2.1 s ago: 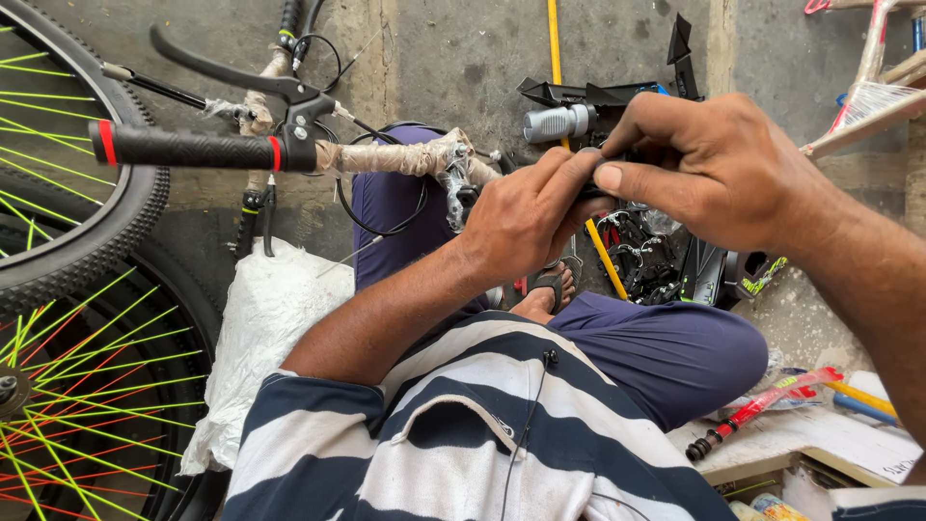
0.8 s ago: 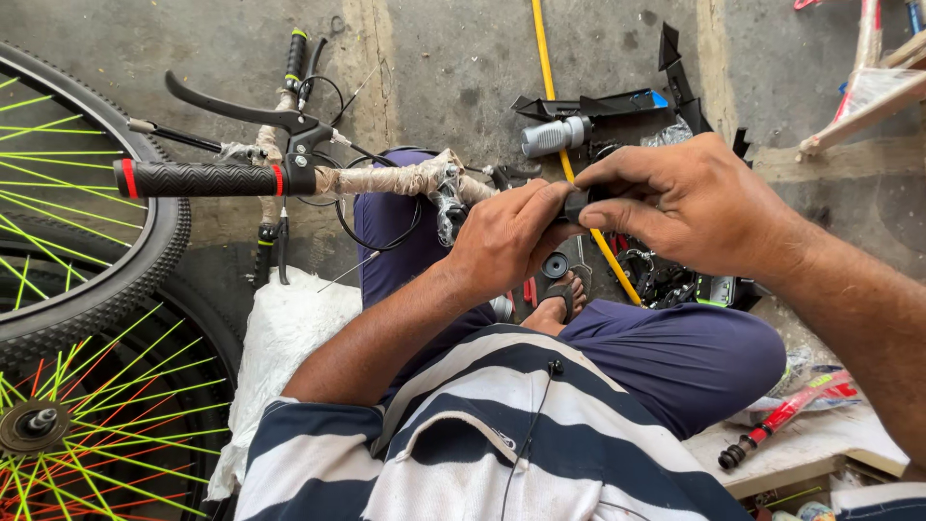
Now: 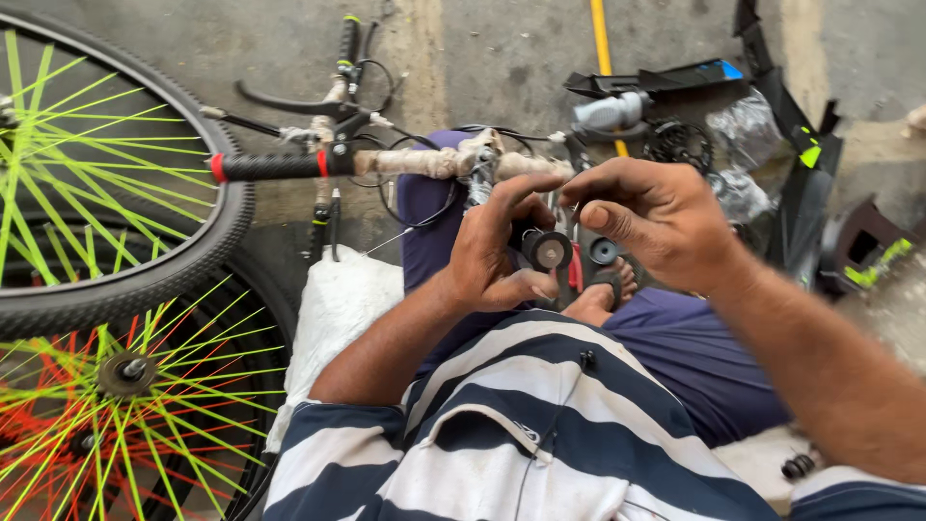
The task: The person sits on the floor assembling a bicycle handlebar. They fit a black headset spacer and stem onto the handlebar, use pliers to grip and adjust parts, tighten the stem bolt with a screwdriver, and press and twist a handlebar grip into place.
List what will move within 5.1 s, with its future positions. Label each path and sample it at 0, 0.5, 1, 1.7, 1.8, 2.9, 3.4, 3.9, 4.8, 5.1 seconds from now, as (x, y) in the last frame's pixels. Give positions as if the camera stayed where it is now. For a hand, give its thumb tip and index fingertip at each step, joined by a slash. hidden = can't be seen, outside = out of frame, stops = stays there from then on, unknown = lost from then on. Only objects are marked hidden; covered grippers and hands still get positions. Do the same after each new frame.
wrapped handlebar with black stem and red-trimmed grips: (482, 156) (479, 165) (483, 161) (484, 162) (484, 164) (491, 167) (492, 169) (497, 171) (504, 168) (501, 176)
black plastic clamp with ring holder: (532, 236) (517, 268) (513, 290) (496, 251) (495, 248) (497, 241) (496, 244) (499, 250) (487, 239) (488, 242)
left hand: (558, 289)/(549, 176) (547, 310)/(524, 231) (531, 357)/(529, 277) (512, 290)/(498, 210) (511, 288)/(491, 205) (489, 250)/(482, 229) (502, 267)/(479, 230) (498, 270)/(486, 231) (484, 255)/(471, 222) (480, 256)/(469, 230)
right hand: (583, 224)/(568, 200) (550, 267)/(493, 235) (560, 302)/(485, 263) (516, 248)/(490, 220) (517, 247)/(491, 219) (524, 233)/(507, 227) (524, 237)/(505, 230) (521, 248)/(515, 239) (507, 235)/(503, 235) (510, 244)/(501, 226)

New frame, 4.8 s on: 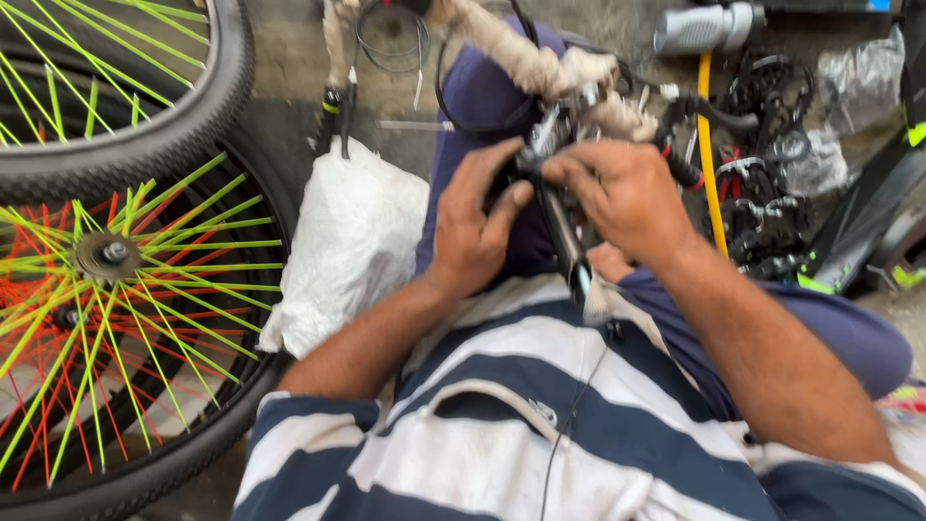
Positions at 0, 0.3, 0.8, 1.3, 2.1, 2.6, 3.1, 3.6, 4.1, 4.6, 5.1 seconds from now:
wrapped handlebar with black stem and red-trimmed grips: (576, 81) (572, 92) (581, 94) (612, 119) (566, 142) (521, 159) (517, 168) (525, 171) (510, 134) (486, 90) (493, 69)
black plastic clamp with ring holder: (532, 169) (534, 175) (562, 161) (639, 126) (568, 101) (535, 110) (528, 119) (540, 126) (514, 85) (472, 35) (479, 85)
left hand: (524, 190)/(517, 145) (520, 190)/(513, 154) (537, 178)/(557, 126) (607, 116)/(617, 81) (528, 117)/(530, 80) (503, 131)/(519, 83) (506, 139)/(513, 91) (522, 148)/(527, 94) (456, 114)/(458, 88) (448, 119)/(412, 91) (476, 139)/(448, 106)
right hand: (557, 170)/(551, 167) (562, 186)/(555, 160) (560, 197)/(588, 145) (665, 163)/(697, 105) (599, 142)/(625, 66) (552, 132)/(559, 79) (549, 141)/(558, 92) (560, 145)/(571, 98) (690, 143)/(723, 98) (652, 131)/(657, 123) (610, 132)/(610, 130)

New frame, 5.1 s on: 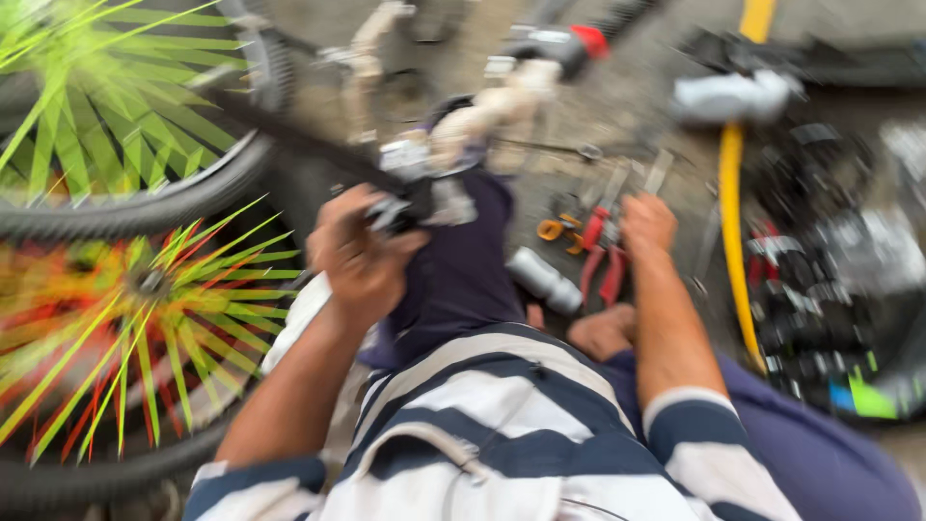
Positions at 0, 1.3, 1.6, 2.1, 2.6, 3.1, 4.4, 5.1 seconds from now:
wrapped handlebar with black stem and red-trimmed grips: (434, 166) (426, 165) (423, 163) (434, 169) (437, 167) (441, 168) (505, 189) (497, 195)
black plastic clamp with ring holder: (420, 181) (470, 144) (477, 150) (509, 199) (515, 199) (517, 205) (550, 245) (541, 244)
small silver bolt: hidden (447, 218) (445, 222) (508, 250) (516, 249) hidden hidden hidden
left hand: (419, 227)/(383, 202) (445, 211)/(420, 190) (455, 218)/(427, 195) (494, 257)/(468, 234) (498, 256)/(472, 234) (497, 267)/(475, 241) (490, 300)/(492, 273) (486, 293)/(491, 273)
right hand: (620, 199)/(620, 197) (462, 233)/(485, 214) (459, 234)/(478, 219) (518, 252)/(539, 247) (526, 249)/(547, 244) (506, 260)/(553, 216) (527, 295)/(571, 268) (517, 290)/(559, 266)

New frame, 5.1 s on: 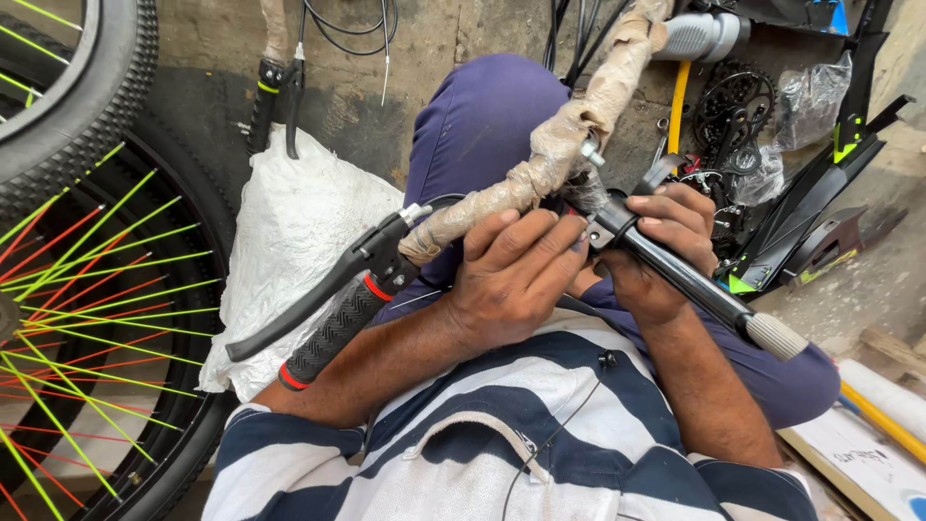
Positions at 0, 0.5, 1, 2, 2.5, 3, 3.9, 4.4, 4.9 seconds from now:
wrapped handlebar with black stem and red-trimmed grips: (570, 145) (543, 128) (561, 140) (544, 126) (545, 131) (551, 121) (589, 116) (593, 120) (597, 117)
black plastic clamp with ring holder: (634, 203) (597, 213) (588, 227) (599, 213) (636, 206) (644, 205) (641, 225) (645, 230) (639, 233)
left hand: (571, 261)/(580, 238) (563, 243)/(571, 217) (557, 242)/(556, 223) (577, 245)/(577, 226) (580, 249)/(579, 235) (585, 246)/(587, 228) (611, 240)/(613, 228) (612, 237)/(614, 229) (618, 242)/(608, 232)
right hand: (590, 252)/(647, 223) (589, 249)/(631, 208) (585, 266)/(626, 212) (591, 136)/(590, 143) (603, 152)/(613, 140) (595, 150)/(602, 146) (648, 217)/(651, 189) (673, 233)/(650, 208) (661, 229)/(646, 206)

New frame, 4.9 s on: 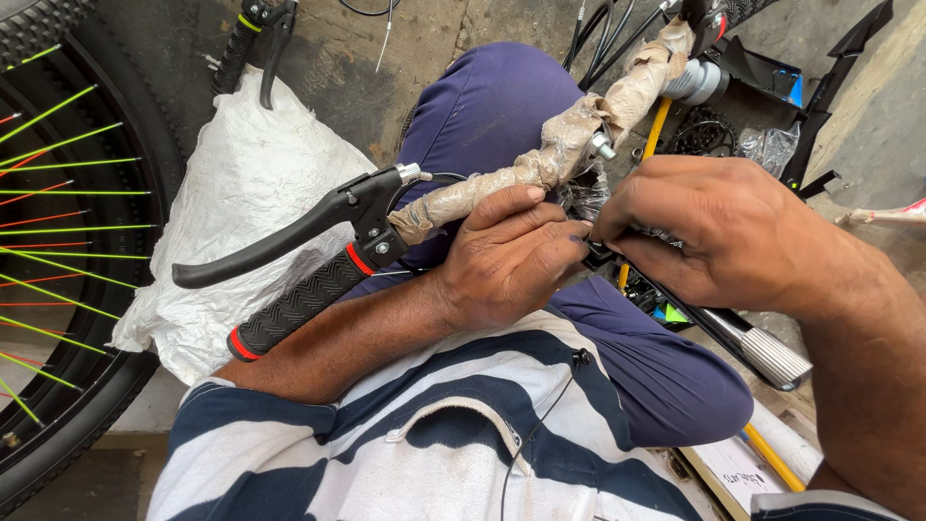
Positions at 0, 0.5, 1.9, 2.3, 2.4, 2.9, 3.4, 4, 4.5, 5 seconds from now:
wrapped handlebar with black stem and red-trimmed grips: (583, 136) (584, 136) (567, 135) (535, 132) (536, 124) (557, 95) (556, 103) (542, 96) stops
black plastic clamp with ring holder: (602, 255) (604, 253) (607, 248) (603, 219) (608, 205) (634, 133) (645, 144) (635, 161) (633, 160) (626, 162)
red-handled screwdriver: (539, 160) (539, 160) (539, 160) (539, 160) (539, 160) (552, 163) (595, 161) (602, 265) (599, 266) (585, 284)
left hand: (581, 260)/(574, 249) (580, 258)/(578, 249) (571, 258)/(585, 223) (537, 242)/(547, 214) (538, 226)/(537, 196) (562, 172)/(560, 143) (582, 176)/(576, 149) (578, 183)/(574, 155) (575, 182)/(573, 156) (558, 190)/(575, 168)
right hand: (623, 254)/(614, 230) (617, 255)/(612, 226) (636, 266)/(627, 227) (683, 133)/(692, 126) (614, 142)/(627, 128) (522, 177)/(524, 160) (598, 173)/(606, 156) (610, 310)/(628, 294) (605, 308)/(624, 290) (587, 322)/(618, 291)

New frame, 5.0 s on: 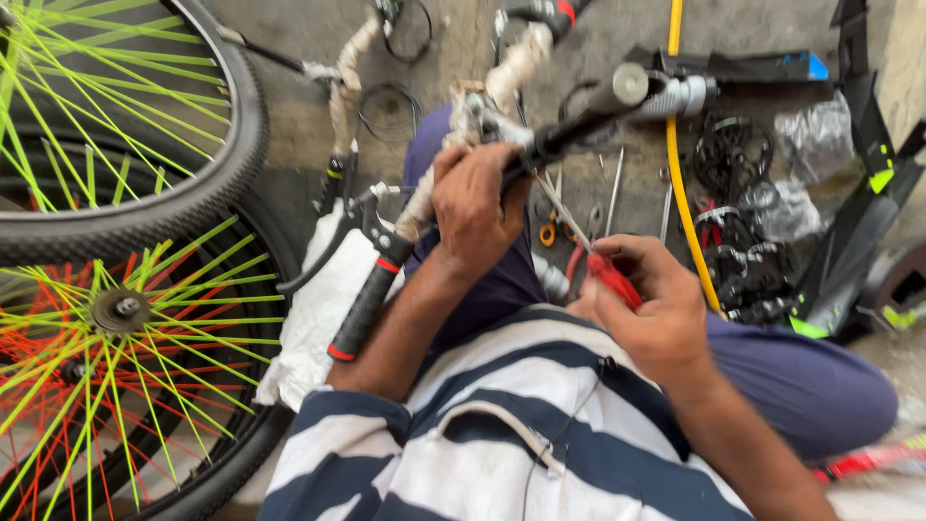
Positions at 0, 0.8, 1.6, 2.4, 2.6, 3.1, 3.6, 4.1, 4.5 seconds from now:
wrapped handlebar with black stem and red-trimmed grips: (472, 113) (477, 111) (500, 121) (503, 124) (501, 122) (500, 123) (503, 126) (532, 155) (515, 145)
black plastic clamp with ring holder: (561, 133) (568, 130) (590, 149) (589, 151) (590, 147) (589, 150) (590, 149) (616, 170) (561, 89)
red-handled screwdriver: (592, 255) (591, 239) (608, 258) (610, 263) (602, 260) (603, 266) (612, 253) (714, 238) (637, 241)
left hand: (526, 177)/(517, 148) (535, 183)/(529, 157) (551, 185)/(538, 158) (550, 189)/(543, 162) (556, 189)/(548, 163) (554, 187)/(546, 161) (560, 204)/(553, 189) (560, 196)/(543, 160) (513, 140)/(494, 92)
right hand: (596, 281)/(608, 241) (591, 265)/(604, 244) (616, 282)/(624, 254) (623, 283)/(620, 258) (616, 282)/(625, 256) (616, 282)/(616, 253) (611, 277)/(626, 246) (666, 268)/(700, 244) (611, 250)/(637, 222)

